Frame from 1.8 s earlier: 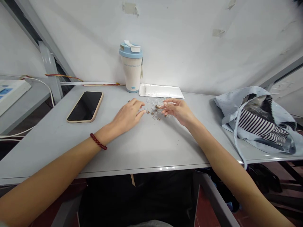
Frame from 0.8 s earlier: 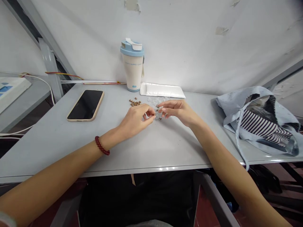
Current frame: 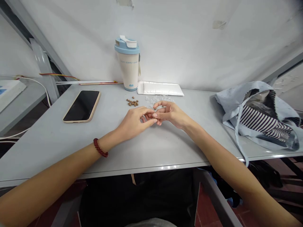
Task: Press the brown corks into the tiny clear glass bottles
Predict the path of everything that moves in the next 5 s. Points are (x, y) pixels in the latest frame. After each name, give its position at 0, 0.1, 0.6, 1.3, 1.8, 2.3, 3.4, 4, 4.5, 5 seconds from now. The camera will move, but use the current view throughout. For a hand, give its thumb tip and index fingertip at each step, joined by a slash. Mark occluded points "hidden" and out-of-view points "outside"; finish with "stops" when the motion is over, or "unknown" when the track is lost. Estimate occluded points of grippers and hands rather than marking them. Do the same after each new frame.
tiny clear glass bottle: hidden hidden hidden hidden (156, 106) (149, 108) (151, 113) hidden hidden hidden
small brown cork: hidden hidden hidden hidden (135, 105) (147, 108) (149, 111) hidden hidden hidden
small brown cork: hidden hidden hidden hidden hidden hidden hidden hidden (132, 106) (139, 101)
left hand: (156, 119)/(157, 117) (156, 121)/(157, 119) (142, 108)/(142, 106) (134, 108)/(136, 105) (136, 106)/(137, 105) (149, 108)/(149, 105) (151, 111)/(152, 111) (134, 109)/(136, 103) (131, 109)/(134, 108) (140, 102)/(142, 102)
right hand: (154, 116)/(155, 110) (154, 117)/(154, 109) (158, 105)/(163, 103) (155, 107)/(150, 108) (159, 106)/(155, 108) (150, 112)/(151, 109) (147, 115)/(153, 114) (173, 98)/(170, 97) (172, 105)/(167, 105) (166, 101)/(166, 100)

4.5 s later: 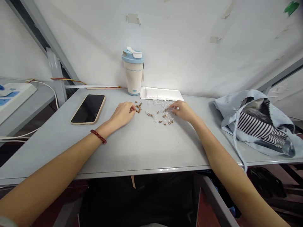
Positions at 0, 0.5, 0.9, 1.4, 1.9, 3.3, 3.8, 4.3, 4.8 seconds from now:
tiny clear glass bottle: (169, 108) (167, 104) (154, 112) (153, 113) (155, 116) hidden hidden hidden hidden
small brown cork: (135, 110) (142, 106) (150, 110) (151, 111) (153, 115) hidden hidden hidden hidden
tiny clear glass bottle: hidden hidden hidden hidden hidden hidden (172, 106) (164, 109) (153, 114)
small brown cork: hidden hidden hidden hidden hidden hidden (140, 111) (146, 112) (150, 113)
left hand: (134, 113)/(137, 112) (143, 107)/(145, 106) (151, 109)/(150, 109) (150, 110)/(150, 111) (156, 120)/(155, 114) (138, 112)/(139, 114) (138, 113)/(140, 112) (148, 113)/(146, 111) (152, 114)/(154, 111)
right hand: (173, 110)/(168, 109) (168, 106)/(167, 105) (157, 113)/(158, 111) (156, 113)/(157, 113) (155, 116)/(161, 116) (174, 108)/(169, 105) (177, 108)/(171, 106) (166, 110)/(164, 109) (155, 117)/(153, 117)

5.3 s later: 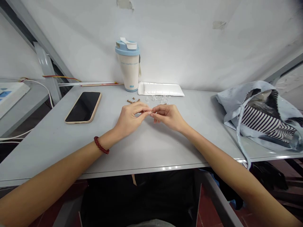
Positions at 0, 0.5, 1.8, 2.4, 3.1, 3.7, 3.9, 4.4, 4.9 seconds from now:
tiny clear glass bottle: hidden hidden (168, 103) (157, 108) (154, 115) hidden hidden hidden hidden
small brown cork: hidden hidden (136, 105) (152, 111) (153, 115) hidden hidden hidden hidden
small brown cork: hidden hidden hidden hidden hidden (138, 106) (137, 107) (137, 107) (149, 111)
left hand: (150, 112)/(153, 113) (143, 112)/(152, 106) (134, 106)/(136, 106) (154, 113)/(152, 112) (153, 115)/(150, 118) (138, 108)/(138, 106) (137, 109)/(138, 110) (136, 109)/(136, 110) (148, 111)/(148, 111)
right hand: (150, 115)/(151, 115) (154, 110)/(155, 112) (169, 105)/(168, 102) (157, 106)/(156, 109) (154, 114)/(154, 120) (164, 101)/(161, 102) (166, 102)/(162, 97) (168, 104)/(164, 104) (161, 102)/(161, 101)

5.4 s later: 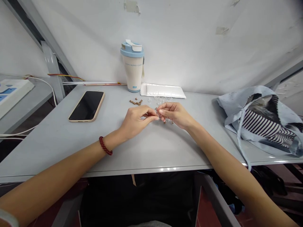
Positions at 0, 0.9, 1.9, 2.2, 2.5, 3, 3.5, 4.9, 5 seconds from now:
tiny clear glass bottle: hidden hidden hidden hidden (165, 104) (161, 106) (155, 113) hidden hidden
small brown cork: hidden hidden (140, 107) (140, 106) (140, 107) (150, 108) (153, 112) hidden hidden
left hand: (158, 117)/(157, 118) (153, 115)/(147, 111) (139, 108)/(140, 109) (139, 108)/(140, 110) (138, 108)/(140, 109) (149, 108)/(151, 109) (155, 112)/(153, 114) (134, 105)/(137, 103) (137, 106)/(139, 104)
right hand: (158, 111)/(158, 113) (157, 111)/(158, 112) (165, 106)/(161, 105) (167, 105)/(162, 100) (169, 105)/(162, 106) (162, 107)/(161, 102) (156, 114)/(156, 114) (162, 107)/(155, 109) (162, 108)/(155, 109)

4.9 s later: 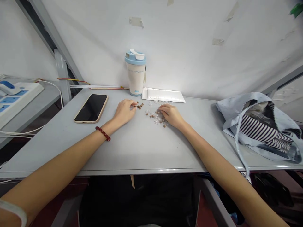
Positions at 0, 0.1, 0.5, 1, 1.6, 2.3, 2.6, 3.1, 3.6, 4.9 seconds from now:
tiny clear glass bottle: (158, 110) (158, 111) (159, 109) (154, 112) (154, 114) (154, 116) (157, 112) hidden hidden hidden
small brown cork: hidden (139, 108) (140, 110) (151, 111) (152, 112) (153, 117) hidden hidden hidden hidden
tiny clear glass bottle: hidden hidden hidden hidden hidden hidden hidden (148, 104) (158, 110) (153, 118)
small brown cork: hidden hidden hidden hidden hidden hidden hidden (139, 107) (151, 113) (151, 119)
left hand: (136, 108)/(138, 106) (138, 109)/(141, 107) (139, 111)/(139, 112) (154, 111)/(151, 111) (153, 111)/(152, 112) (157, 122)/(153, 116) (149, 115)/(146, 107) (138, 108)/(140, 108) (153, 113)/(151, 113) (160, 128)/(158, 123)
right hand: (162, 111)/(155, 113) (162, 111)/(156, 112) (161, 105)/(160, 106) (155, 109)/(154, 113) (154, 111)/(152, 114) (153, 114)/(155, 116) (158, 111)/(161, 111) (149, 104)/(147, 104) (159, 109)/(161, 110) (153, 118)/(153, 108)

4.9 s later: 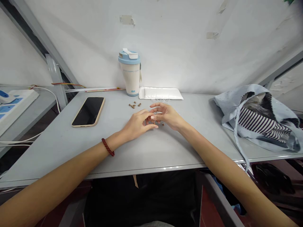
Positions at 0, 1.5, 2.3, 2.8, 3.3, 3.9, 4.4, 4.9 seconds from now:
tiny clear glass bottle: hidden (169, 98) (151, 112) (151, 113) (150, 113) hidden hidden hidden
tiny clear glass bottle: hidden hidden hidden hidden hidden hidden (163, 106) (154, 108)
small brown cork: hidden hidden hidden hidden hidden (136, 107) (137, 109) (151, 111)
left hand: (159, 126)/(156, 122) (137, 108)/(142, 105) (150, 114)/(147, 111) (153, 114)/(148, 112) (153, 115)/(153, 120) (137, 109)/(138, 108) (137, 109)/(136, 108) (149, 111)/(148, 112)
right hand: (150, 117)/(150, 108) (170, 101)/(167, 99) (154, 114)/(151, 114) (152, 113)/(149, 117) (150, 114)/(148, 117) (165, 107)/(159, 105) (164, 107)/(159, 105) (154, 105)/(156, 107)

